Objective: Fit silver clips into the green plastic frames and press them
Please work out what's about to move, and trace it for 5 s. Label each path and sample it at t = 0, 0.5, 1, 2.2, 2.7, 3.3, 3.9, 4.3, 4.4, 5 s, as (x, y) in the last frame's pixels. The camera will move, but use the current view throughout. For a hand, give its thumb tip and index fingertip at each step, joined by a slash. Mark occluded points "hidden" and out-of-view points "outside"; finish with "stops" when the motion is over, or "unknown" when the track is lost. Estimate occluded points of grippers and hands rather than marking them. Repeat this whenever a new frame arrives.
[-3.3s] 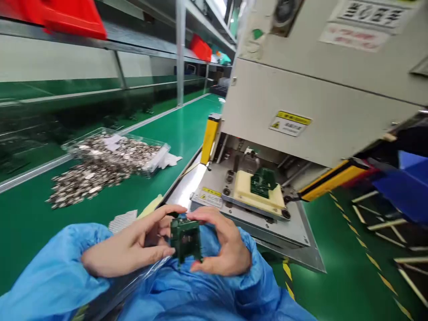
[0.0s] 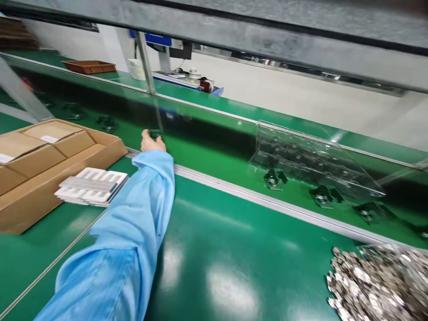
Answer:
green plastic frame: (154, 135) (219, 230) (243, 293) hidden hidden hidden hidden hidden hidden hidden
left hand: (162, 139)/(149, 130) (228, 247)/(219, 220) outside/(258, 262) unknown

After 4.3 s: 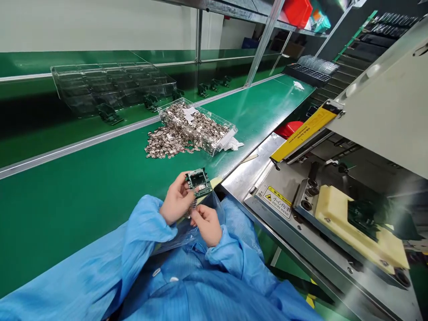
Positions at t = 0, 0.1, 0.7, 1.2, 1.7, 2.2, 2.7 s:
green plastic frame: (363, 218) (363, 218) (363, 218) (363, 218) (363, 218) (363, 218) outside
green plastic frame: (199, 182) (197, 185) (197, 184) (185, 193) (189, 196) (215, 214) (390, 219)
white ribbed sheet of strips: (193, 206) (191, 210) (192, 210) (185, 209) (190, 203) (195, 198) (199, 193)
left hand: (203, 190)/(196, 177) (203, 191)/(197, 178) (201, 188)/(195, 175) (188, 197)/(182, 184) (185, 201)/(186, 188) (206, 220)/(212, 197) (405, 241)/(405, 198)
right hand: (190, 209)/(190, 222) (190, 212)/(189, 225) (194, 213)/(193, 223) (208, 207)/(204, 206) (188, 197)/(190, 201) (217, 235)/(229, 193) outside

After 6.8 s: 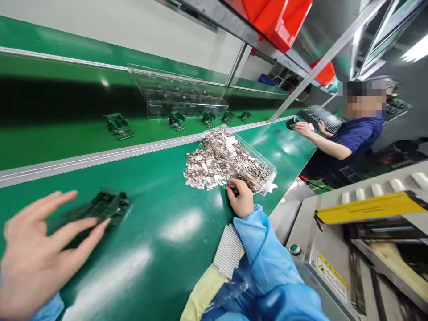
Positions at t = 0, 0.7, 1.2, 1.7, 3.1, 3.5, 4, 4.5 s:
green plastic frame: (107, 212) (153, 231) (183, 232) (196, 240) (208, 268) (209, 273) (212, 275) (214, 279)
left hand: (114, 230)/(111, 232) (151, 246)/(154, 208) (196, 252)/(176, 226) (213, 262)/(189, 234) (204, 273)/(202, 249) (205, 274)/(202, 249) (211, 281)/(210, 256) (213, 286)/(210, 258)
right hand: (230, 186)/(227, 181) (229, 186)/(222, 185) (232, 246)/(220, 246) (220, 271)/(217, 275) (214, 265)/(216, 271) (215, 275)/(220, 268) (221, 276)/(221, 273) (221, 280)/(226, 275)

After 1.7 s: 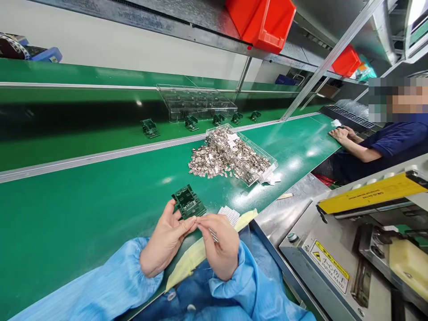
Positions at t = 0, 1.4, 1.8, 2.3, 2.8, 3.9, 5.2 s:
green plastic frame: (189, 203) (198, 226) (198, 228) (199, 230) (200, 233) (242, 213) (226, 225)
white ribbed sheet of strips: (226, 218) (226, 218) (226, 218) (226, 218) (226, 218) (228, 239) (222, 245)
left hand: (199, 217)/(185, 201) (194, 229)/(194, 213) (195, 231)/(195, 214) (198, 234)/(199, 217) (199, 237)/(199, 219) (241, 218)/(241, 204) (226, 229)/(222, 214)
right hand: (205, 226)/(200, 224) (202, 225)/(203, 229) (200, 226)/(207, 227) (207, 232)/(207, 231) (204, 232)/(211, 232) (230, 245)/(223, 249) (235, 234)/(232, 232)

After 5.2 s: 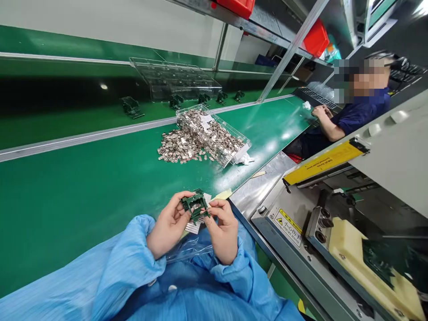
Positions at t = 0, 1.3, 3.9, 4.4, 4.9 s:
green plastic frame: (381, 259) (381, 259) (8, 116) (53, 116) (53, 116)
green plastic frame: (196, 206) (199, 215) hidden hidden hidden
white ribbed sheet of strips: (194, 225) hidden (194, 207) stops
left hand: (195, 210)/(192, 196) (201, 221)/(199, 203) (26, 113)/outside unknown
right hand: (205, 213)/(202, 212) (205, 237)/(219, 200) (204, 168)/(206, 163) unknown

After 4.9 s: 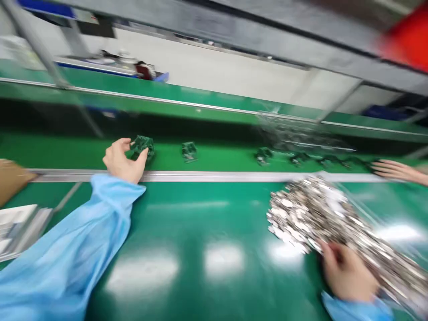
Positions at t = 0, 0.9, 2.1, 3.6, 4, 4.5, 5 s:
green plastic frame: (142, 148) (221, 261) outside outside outside outside outside
left hand: (145, 152)/(129, 143) (218, 277)/(225, 232) outside outside outside outside outside
right hand: (322, 240)/(326, 252) outside outside outside outside outside outside

